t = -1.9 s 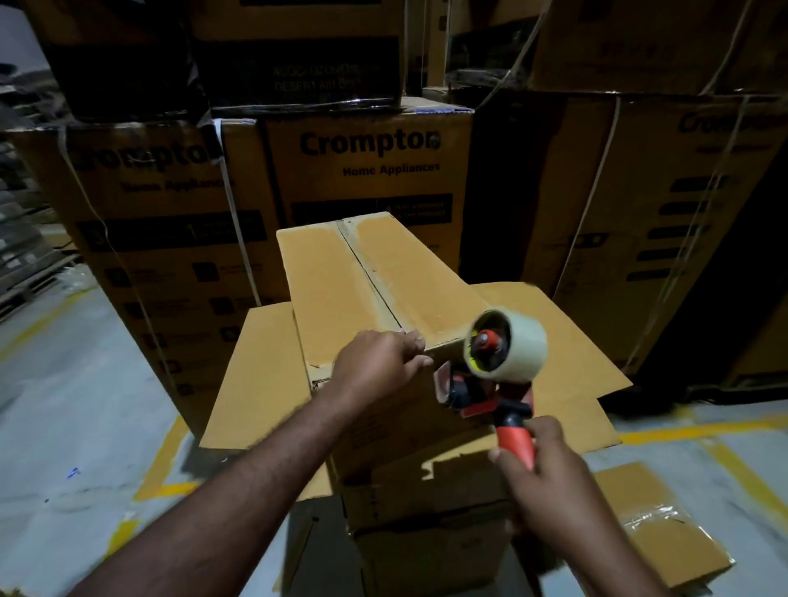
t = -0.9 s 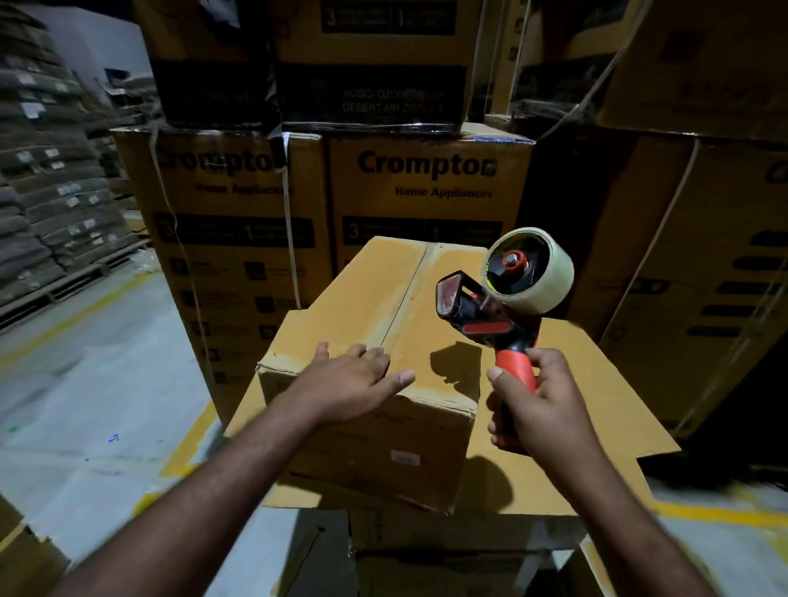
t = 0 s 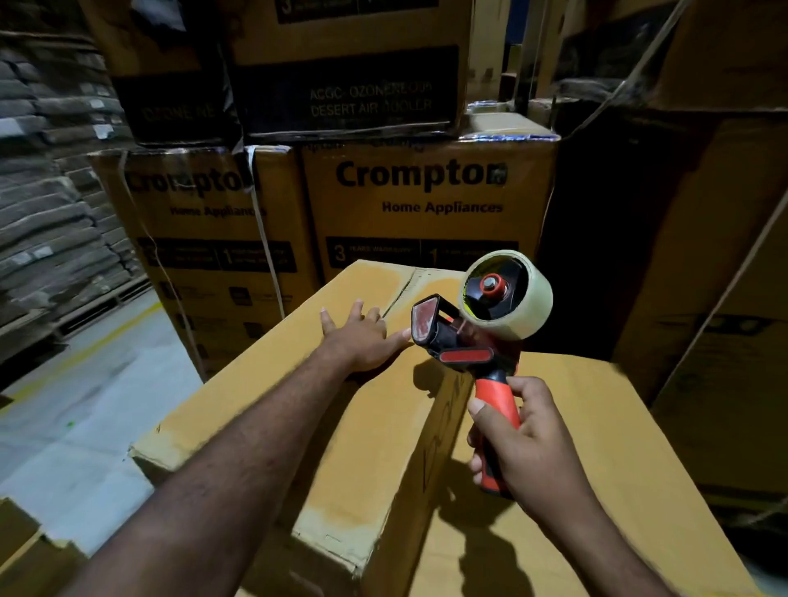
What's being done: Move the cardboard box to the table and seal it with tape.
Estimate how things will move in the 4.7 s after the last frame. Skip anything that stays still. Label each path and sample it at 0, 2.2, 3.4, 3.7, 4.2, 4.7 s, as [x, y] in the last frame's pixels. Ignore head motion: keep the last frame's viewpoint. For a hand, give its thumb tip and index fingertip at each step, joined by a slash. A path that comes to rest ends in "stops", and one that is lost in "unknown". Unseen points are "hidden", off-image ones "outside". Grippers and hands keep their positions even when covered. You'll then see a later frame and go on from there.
brown boAt cardboard box: [345, 431] [414, 430] [456, 406] stops
red-handled tape dispenser: [483, 342] [454, 339] [296, 320] [254, 340] [221, 385] [175, 400]
left hand: [411, 332]/[382, 321] [423, 373]/[431, 344] [213, 281]/[264, 328] [243, 335]/[245, 340] [209, 342]/[210, 354] [206, 357]/[205, 366]
right hand: [471, 400]/[489, 380] [395, 389]/[425, 376] [289, 423]/[323, 380] [253, 440]/[285, 386] [223, 458]/[258, 405] [177, 471]/[213, 410]

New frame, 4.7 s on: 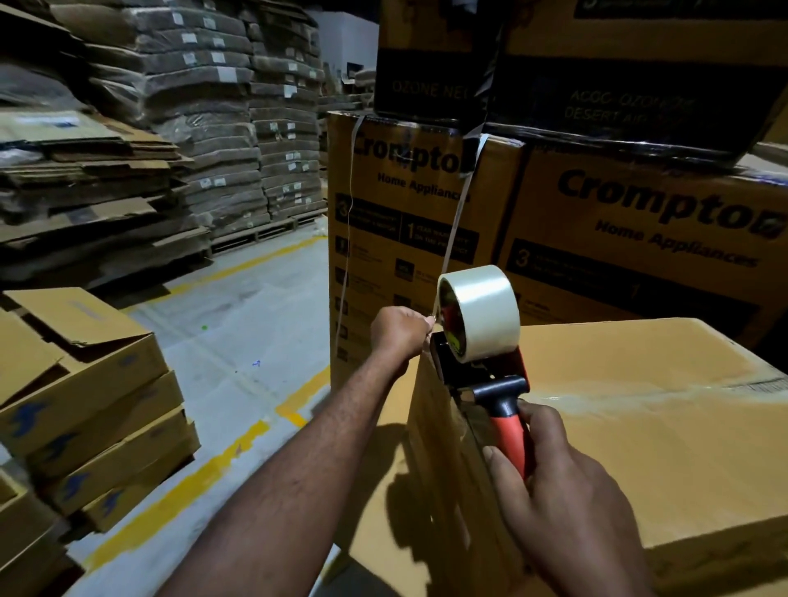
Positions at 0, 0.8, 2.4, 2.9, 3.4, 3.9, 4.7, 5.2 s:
brown boAt cardboard box: [603, 455] [603, 455] [589, 436] [588, 434] [586, 432] [583, 432] [589, 437] [596, 444]
red-handled tape dispenser: [483, 367] [486, 363] [516, 441] [577, 574] outside outside outside outside
left hand: [423, 324]/[429, 333] [423, 307]/[436, 319] [475, 361]/[472, 347] unknown
right hand: [480, 435]/[518, 390] [482, 428]/[514, 405] [526, 542]/[561, 505] outside outside outside outside outside

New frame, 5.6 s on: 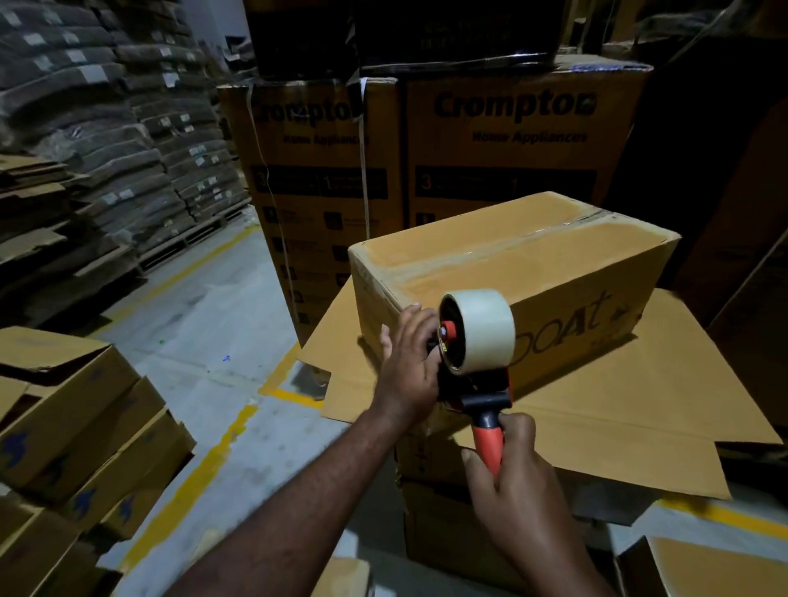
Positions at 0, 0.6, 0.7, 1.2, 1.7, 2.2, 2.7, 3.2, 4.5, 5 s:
brown boAt cardboard box: [505, 302] [510, 303] [509, 302] [512, 314] [522, 312] [523, 315] [521, 310] [515, 331] [481, 318] [481, 318]
red-handled tape dispenser: [475, 372] [489, 376] [491, 370] [487, 242] [442, 221] [433, 228] [449, 222] [516, 230] [738, 203] [703, 187]
left hand: [433, 340]/[435, 309] [458, 356]/[445, 315] [451, 349]/[447, 313] [388, 292]/[413, 292] [408, 287]/[386, 266] [373, 248]/[351, 249] [446, 347]/[404, 308] [357, 318]/[350, 298] [657, 207]/[655, 218] [630, 184]/[623, 190]
right hand: [463, 447]/[493, 421] [491, 448]/[521, 412] [499, 441]/[529, 400] [505, 321]/[514, 285] [428, 259]/[445, 248] [423, 262]/[434, 250] [428, 262]/[447, 251] [504, 272]/[512, 261] [715, 271]/[751, 245] [697, 241]/[724, 218]

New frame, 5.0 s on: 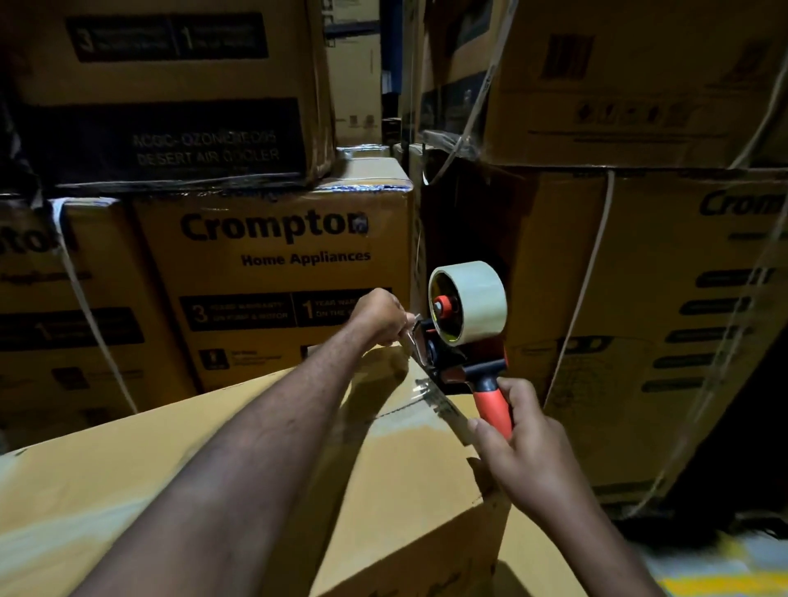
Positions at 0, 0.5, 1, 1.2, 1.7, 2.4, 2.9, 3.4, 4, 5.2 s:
red-handled tape dispenser: [463, 342] [443, 334] [439, 343] [439, 343] [438, 342] [479, 395] [496, 400] [531, 456] [553, 467] outside
left hand: [412, 314]/[406, 323] [392, 320]/[389, 326] [393, 337]/[385, 340] [384, 332]/[376, 320] [411, 344]/[397, 357] [399, 342]/[395, 349] [442, 388]/[416, 400] [475, 400]/[458, 398] [477, 425]/[468, 435] [522, 498]/[512, 500]
right hand: [470, 419]/[493, 378] [451, 393]/[471, 360] [448, 396]/[468, 364] [450, 396]/[468, 367] [454, 395]/[466, 371] [495, 470]/[513, 442] [514, 472]/[527, 443] [561, 555]/[584, 517] [586, 570]/[601, 525] outside

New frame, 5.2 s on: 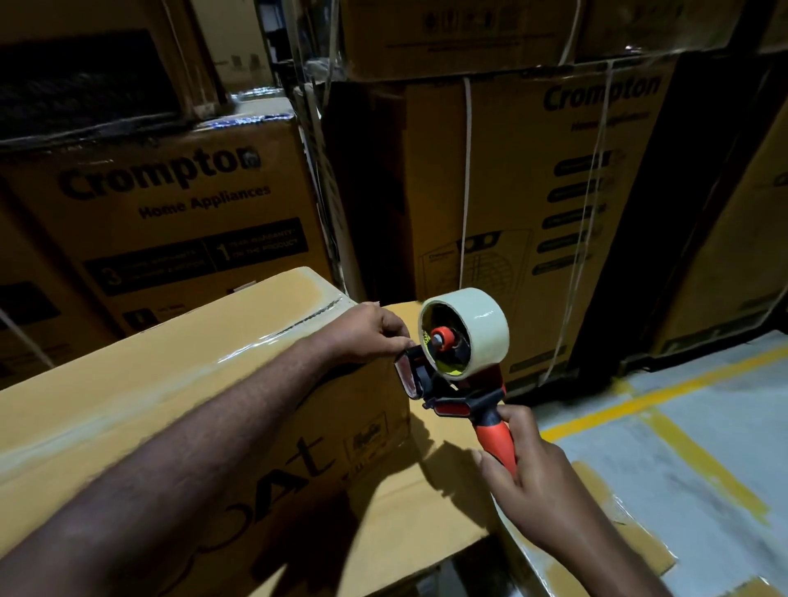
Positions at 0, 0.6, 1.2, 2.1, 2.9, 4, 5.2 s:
red-handled tape dispenser: [461, 375] [446, 379] [432, 376] [463, 367] [368, 395] [375, 395] [375, 395]
left hand: [409, 338]/[406, 344] [408, 342]/[414, 333] [394, 355]/[409, 321] [372, 361]/[377, 360] [313, 390]/[320, 341] [297, 285]/[284, 302] [289, 284]/[288, 289]
right hand: [471, 447]/[492, 418] [447, 448]/[458, 419] [435, 432]/[446, 405] [454, 404]/[456, 404] [352, 370]/[359, 379] [284, 343]/[298, 343] [300, 393]/[304, 411]

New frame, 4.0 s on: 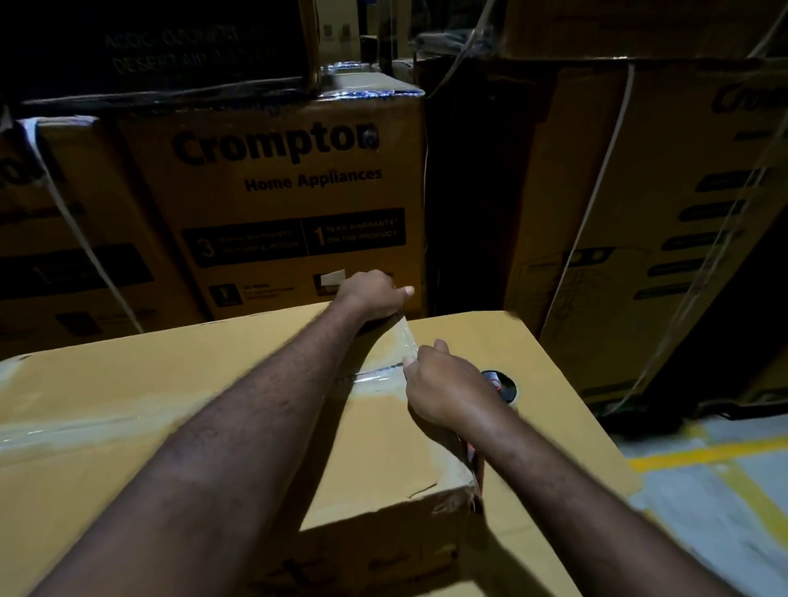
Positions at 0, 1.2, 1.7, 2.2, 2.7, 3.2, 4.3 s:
brown boAt cardboard box: [228, 462] [228, 462] [228, 462] [228, 462] [214, 489] [236, 482] [229, 482]
left hand: [411, 287]/[391, 303] [401, 284]/[394, 289] [462, 367]/[456, 340] [456, 429]/[440, 380] [183, 433]/[187, 419] outside outside
right hand: [411, 359]/[416, 357] [449, 433]/[443, 451] [481, 481]/[470, 459] [437, 383]/[429, 358] [361, 400]/[380, 380] [311, 383]/[364, 396] [380, 408]/[416, 360]

